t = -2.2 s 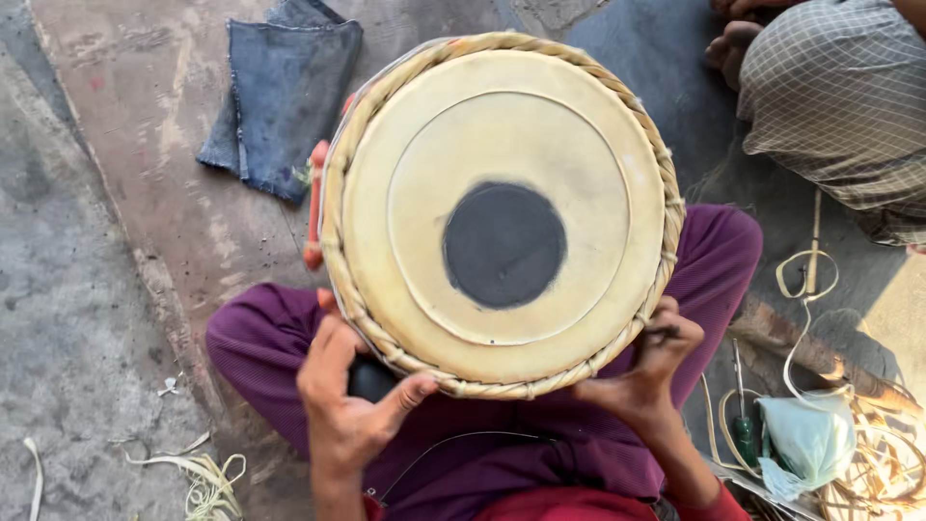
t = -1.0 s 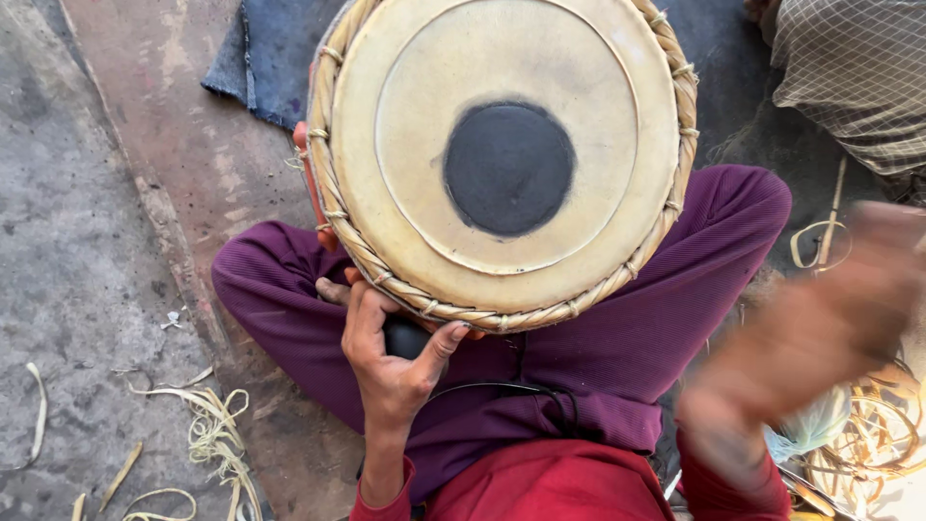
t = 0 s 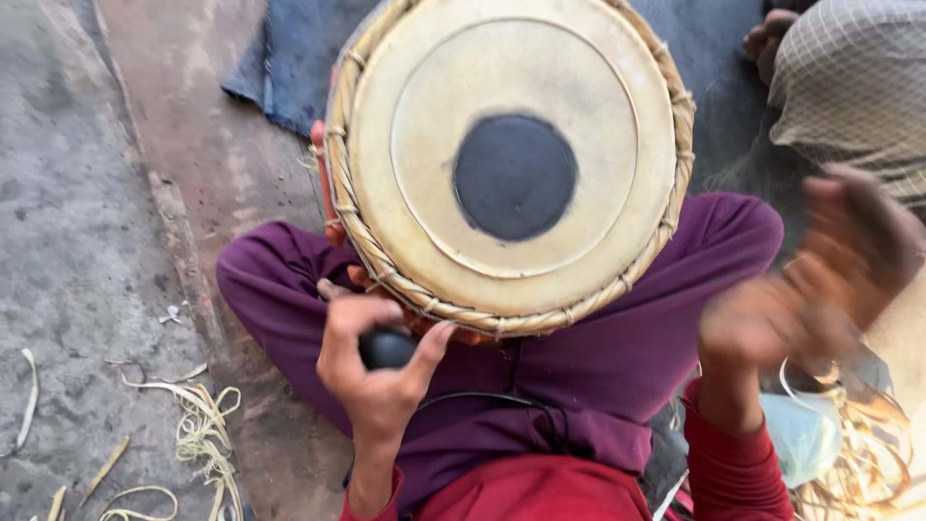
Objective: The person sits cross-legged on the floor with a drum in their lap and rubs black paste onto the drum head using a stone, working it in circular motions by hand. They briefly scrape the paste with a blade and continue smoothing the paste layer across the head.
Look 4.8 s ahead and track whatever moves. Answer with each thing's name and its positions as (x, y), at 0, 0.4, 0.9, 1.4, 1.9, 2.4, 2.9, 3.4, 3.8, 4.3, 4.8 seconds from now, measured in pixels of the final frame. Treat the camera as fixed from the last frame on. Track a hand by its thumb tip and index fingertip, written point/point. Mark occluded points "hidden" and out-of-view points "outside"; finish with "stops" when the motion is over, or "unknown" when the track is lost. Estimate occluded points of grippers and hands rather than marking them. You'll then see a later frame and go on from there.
laced hand drum: (508, 149) (469, 140) (427, 127) (443, 138) (442, 133) (539, 133) (572, 140) (537, 149) stops
smooth black stone: (386, 349) hidden hidden hidden hidden hidden (220, 95) hidden hidden hidden hidden
blue denim cloth: (287, 65) (287, 65) (287, 65) (287, 65) (287, 65) (287, 65) (287, 65) (287, 65) (322, 31) (338, 58) (346, 60)
left hand: (445, 315)/(396, 307) (436, 69)/(434, 47) (416, 107)/(410, 101) (401, 81)/(392, 79) (369, 76)/(360, 79) (536, 172)/(521, 189) (244, 76)/(221, 80) (323, 70)/(309, 63) (307, 75)/(295, 63) (375, 121)/(374, 95) (341, 108)/(313, 86)
right hand: (752, 260)/(786, 186) (631, 205)/(661, 121) (571, 193)/(609, 118) (589, 195)/(631, 117) (601, 185)/(639, 134) (707, 159)/(721, 121) (694, 234)/(729, 207) (628, 229)/(700, 185) (368, 33)/outside (411, 61)/(414, 58) (406, 94)/(426, 81)

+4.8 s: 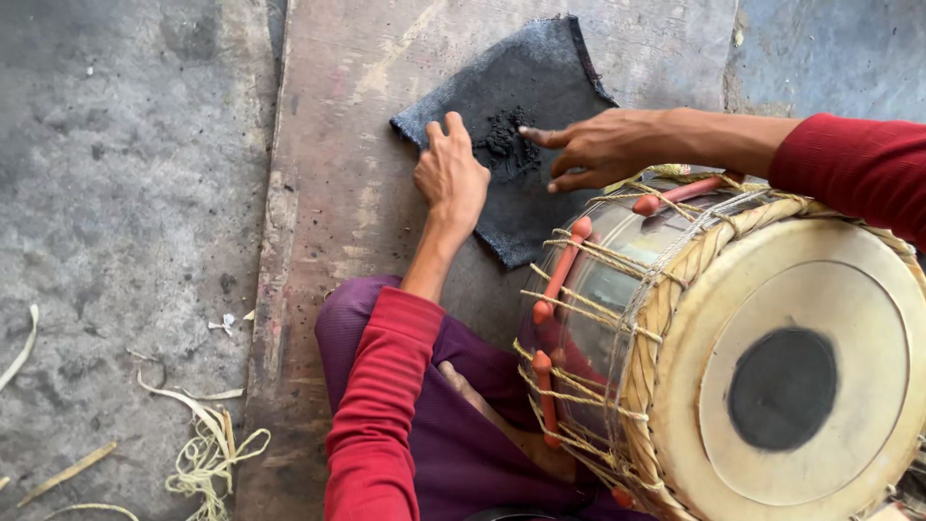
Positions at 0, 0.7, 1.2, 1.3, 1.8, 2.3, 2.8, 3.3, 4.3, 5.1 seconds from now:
laced hand drum: (738, 355) (738, 355) (738, 355) (738, 355) (738, 355) (738, 355) (738, 355) (738, 355) (738, 355) (727, 370)
left hand: (466, 160)/(453, 131) (468, 168)/(449, 138) (469, 172)/(452, 141) (471, 175)/(451, 141) (426, 141)/(414, 111) (452, 136)/(457, 112) (529, 103)/(519, 85) (497, 252)/(492, 242) (665, 277)/(672, 212) (696, 294)/(712, 234)
right hand: (559, 195)/(575, 184) (547, 213)/(574, 203) (529, 185)/(525, 172) (525, 151)/(501, 134) (556, 123)/(517, 113) (906, 438)/outside (730, 447)/(770, 414) (770, 477)/(844, 478) (715, 459)/(743, 452) (698, 496)/(715, 454)

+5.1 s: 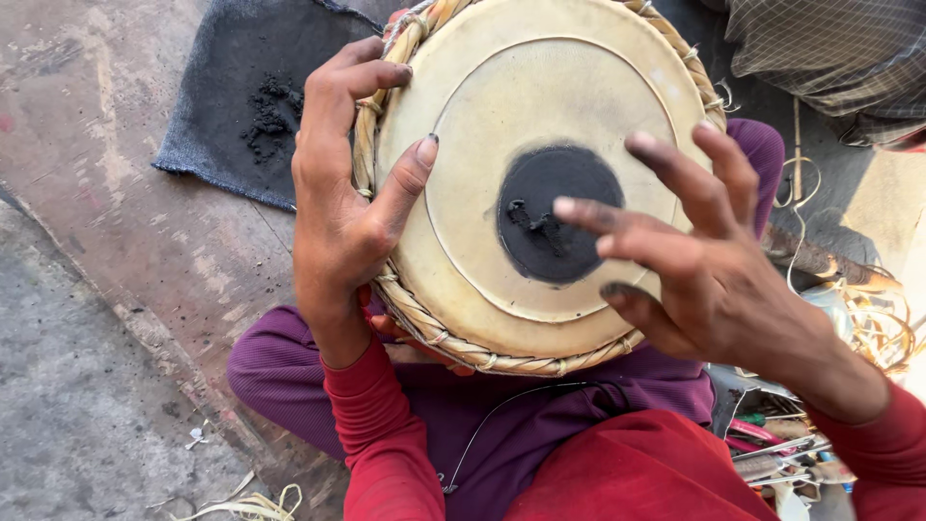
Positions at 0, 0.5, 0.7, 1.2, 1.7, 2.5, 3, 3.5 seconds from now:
laced hand drum: (538, 181) (533, 182) (534, 182) (531, 182) (528, 181) (531, 182) (527, 180) (515, 183)
left hand: (428, 149)/(394, 85) (420, 145)/(387, 87) (419, 145)/(385, 85) (415, 138)/(382, 83) (409, 139)/(379, 88) (429, 162)/(384, 86) (415, 171)/(388, 107) (410, 169)/(385, 115)
right hand: (595, 299)/(578, 258) (586, 279)/(587, 259) (584, 278)/(592, 271) (596, 243)/(613, 245) (606, 250)/(609, 237) (591, 256)/(561, 220) (575, 261)/(539, 223) (577, 279)/(567, 237)

